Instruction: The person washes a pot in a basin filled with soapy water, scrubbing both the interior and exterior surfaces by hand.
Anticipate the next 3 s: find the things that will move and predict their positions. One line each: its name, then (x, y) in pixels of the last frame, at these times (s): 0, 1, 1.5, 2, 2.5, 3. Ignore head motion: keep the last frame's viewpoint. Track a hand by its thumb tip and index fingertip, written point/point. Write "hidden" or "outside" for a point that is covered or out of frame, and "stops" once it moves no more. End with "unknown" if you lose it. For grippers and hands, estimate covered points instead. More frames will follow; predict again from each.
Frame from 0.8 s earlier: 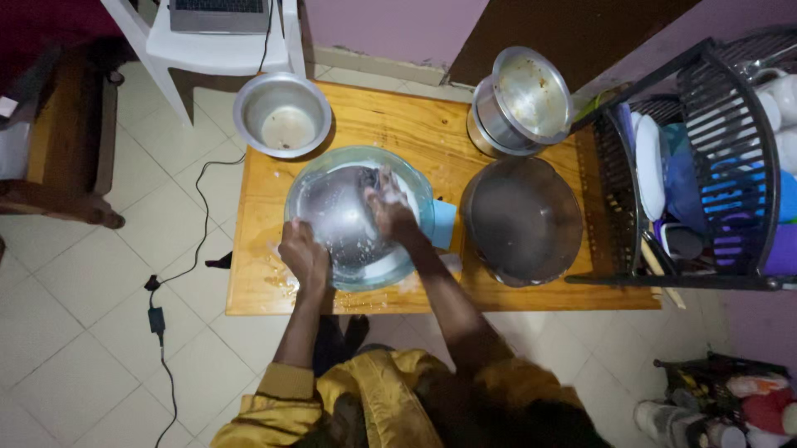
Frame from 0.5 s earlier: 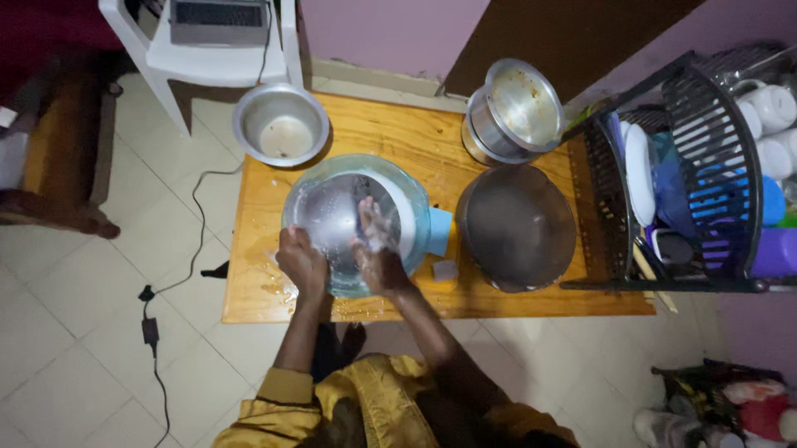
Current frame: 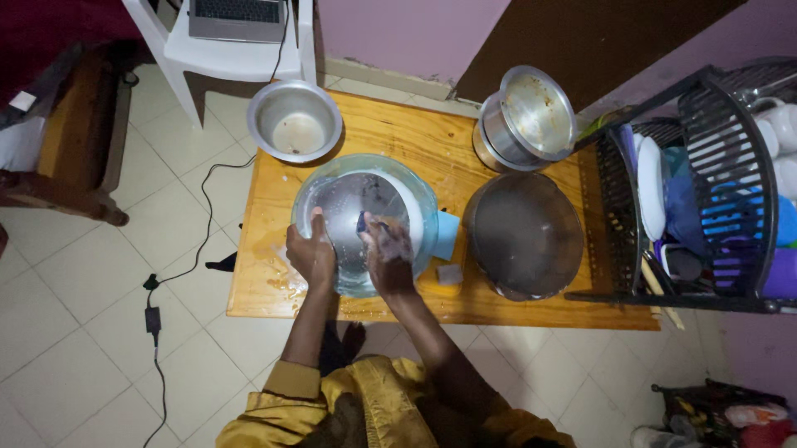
small dark scouring pad: (367, 225) (389, 198) (388, 220) (385, 209) (380, 201) (380, 204)
left hand: (318, 208)/(309, 222) (348, 221)/(295, 210) (335, 223)/(307, 216) (346, 239)/(310, 218) (344, 243)/(311, 220) (354, 245)/(316, 223)
right hand: (366, 235)/(368, 215) (390, 200)/(394, 192) (382, 222)/(380, 211) (376, 209)/(377, 207) (378, 200)/(377, 195) (382, 187)/(377, 186)

